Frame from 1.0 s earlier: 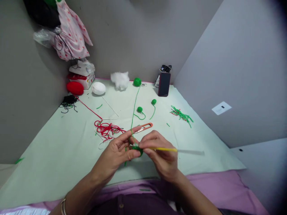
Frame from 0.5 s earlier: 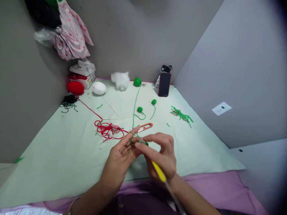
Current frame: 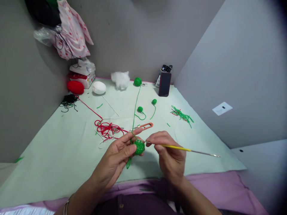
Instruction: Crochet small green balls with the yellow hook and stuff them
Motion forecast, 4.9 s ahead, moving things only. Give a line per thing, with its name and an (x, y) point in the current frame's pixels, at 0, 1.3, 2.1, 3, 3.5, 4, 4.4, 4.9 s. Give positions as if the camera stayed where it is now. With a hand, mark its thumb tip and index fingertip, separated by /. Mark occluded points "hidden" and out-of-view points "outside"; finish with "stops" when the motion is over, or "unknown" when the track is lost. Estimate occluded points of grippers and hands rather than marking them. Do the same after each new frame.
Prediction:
yellow-handled crochet hook: (176, 148) (166, 143) (169, 140) (167, 147) (152, 185) (161, 194) (155, 180) (184, 173)
unfinished green crochet ball: (139, 148) (140, 154) (137, 152) (134, 149) (134, 145) (140, 148) (140, 145) (139, 151)
left hand: (139, 144)/(142, 128) (149, 159)/(135, 123) (145, 156)/(139, 124) (136, 150)/(139, 121) (134, 146)/(136, 122) (142, 145)/(137, 124) (142, 146)/(129, 120) (143, 152)/(140, 125)
right hand: (154, 144)/(150, 143) (150, 147)/(144, 147) (153, 145)/(146, 148) (148, 148)/(141, 150) (140, 151)/(134, 153) (144, 155)/(138, 162) (144, 153)/(136, 152) (159, 157)/(148, 154)

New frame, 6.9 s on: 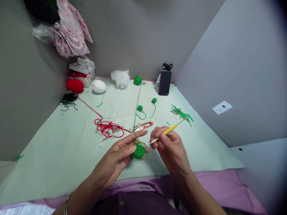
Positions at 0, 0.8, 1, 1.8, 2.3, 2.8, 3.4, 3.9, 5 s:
yellow-handled crochet hook: (168, 131) (169, 141) (165, 144) (165, 140) (170, 178) (160, 138) (166, 129) (174, 143) (168, 131)
unfinished green crochet ball: (139, 150) (140, 150) (138, 149) (140, 148) (142, 158) (134, 148) (135, 150) (132, 148) (134, 151)
left hand: (138, 143)/(145, 131) (142, 150)/(141, 127) (145, 152)/(137, 122) (142, 150)/(139, 124) (147, 162)/(140, 127) (139, 151)/(128, 120) (137, 151)/(135, 125) (136, 151)/(137, 125) (138, 153)/(135, 125)
right hand: (159, 134)/(155, 138) (151, 141)/(146, 141) (145, 147)/(142, 143) (149, 140)/(149, 138) (146, 156)/(145, 149) (144, 141)/(139, 139) (155, 135)/(148, 141) (150, 148)/(141, 151) (157, 137)/(150, 142)

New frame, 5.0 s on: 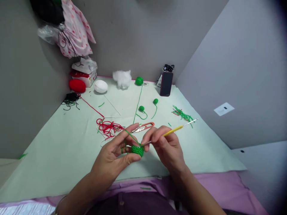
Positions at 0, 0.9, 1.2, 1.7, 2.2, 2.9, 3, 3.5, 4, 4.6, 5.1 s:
yellow-handled crochet hook: (172, 131) (176, 157) (173, 172) (174, 140) (163, 133) (165, 148) (167, 151) (170, 134) (173, 130) (158, 186) (179, 161)
unfinished green crochet ball: (137, 150) (135, 149) (134, 147) (135, 148) (139, 154) (136, 151) (137, 153) (136, 148) (135, 149) (131, 140) (137, 147)
left hand: (141, 153)/(138, 125) (141, 152)/(138, 126) (141, 150)/(138, 126) (140, 149)/(135, 122) (144, 155)/(140, 126) (139, 146)/(136, 118) (139, 147)/(138, 119) (142, 150)/(138, 118) (140, 150)/(138, 121) (137, 142)/(127, 118) (137, 142)/(138, 123)
right hand: (160, 137)/(154, 142) (150, 153)/(141, 157) (144, 155)/(135, 156) (154, 143)/(147, 145) (151, 139)/(145, 142) (146, 150)/(140, 146) (145, 153)/(140, 147) (155, 138)/(148, 137) (159, 137)/(151, 142) (137, 150)/(131, 153) (153, 151)/(146, 147)

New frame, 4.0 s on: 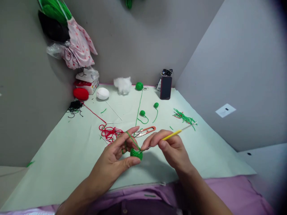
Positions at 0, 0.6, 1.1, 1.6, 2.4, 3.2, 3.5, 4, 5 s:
yellow-handled crochet hook: (171, 136) (159, 191) (177, 166) (174, 141) (167, 178) (160, 170) (171, 163) (177, 157) (169, 138)
unfinished green crochet ball: (136, 155) (132, 146) (138, 153) (137, 161) (142, 158) (141, 152) (143, 154) (139, 152) (141, 153)
left hand: (141, 156)/(138, 126) (138, 148)/(127, 124) (138, 148)/(139, 128) (140, 163)/(143, 136) (143, 159)/(143, 136) (143, 149)/(140, 131) (144, 152)/(142, 133) (138, 149)/(141, 133) (144, 157)/(142, 134)
right hand: (158, 142)/(151, 147) (138, 155)/(132, 159) (153, 156)/(145, 153) (160, 146)/(154, 149) (146, 159)/(140, 155) (146, 151)/(137, 149) (148, 151)/(139, 148) (153, 150)/(147, 148) (158, 142)/(151, 144)

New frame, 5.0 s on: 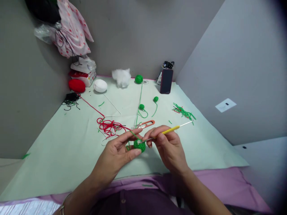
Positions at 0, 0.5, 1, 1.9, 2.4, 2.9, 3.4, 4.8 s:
yellow-handled crochet hook: (170, 130) (177, 139) (154, 176) (156, 175) (179, 146) (173, 145) (168, 131) (157, 177)
unfinished green crochet ball: (139, 146) (138, 145) (139, 141) (140, 144) (138, 144) (143, 152) (138, 148) (138, 143)
left hand: (143, 149)/(142, 127) (143, 148)/(141, 130) (141, 144)/(138, 126) (143, 147)/(139, 126) (139, 146)/(139, 127) (146, 155)/(145, 132) (147, 155)/(145, 131) (141, 145)/(138, 127)
right hand: (158, 135)/(151, 137) (156, 143)/(147, 145) (144, 150)/(134, 153) (145, 149)/(136, 147) (156, 143)/(150, 140) (154, 145)/(147, 145) (157, 136)/(151, 139) (142, 153)/(133, 155)

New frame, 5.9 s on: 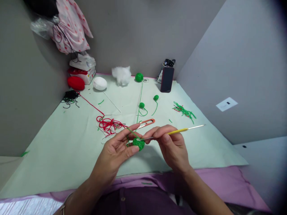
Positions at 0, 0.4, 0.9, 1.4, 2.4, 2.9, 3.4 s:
yellow-handled crochet hook: (177, 131) (176, 129) (177, 138) (164, 185) (178, 133) (172, 128) (176, 137)
left hand: (141, 145)/(140, 125) (140, 146)/(140, 128) (139, 145)/(141, 129) (142, 143)/(136, 126) (142, 148)/(142, 130) (141, 148)/(142, 129) (141, 148)/(145, 130)
right hand: (163, 134)/(155, 137) (163, 134)/(155, 138) (155, 145)/(147, 148) (142, 152)/(135, 155) (162, 136)/(154, 139) (162, 133)/(154, 138) (156, 142)/(148, 147)

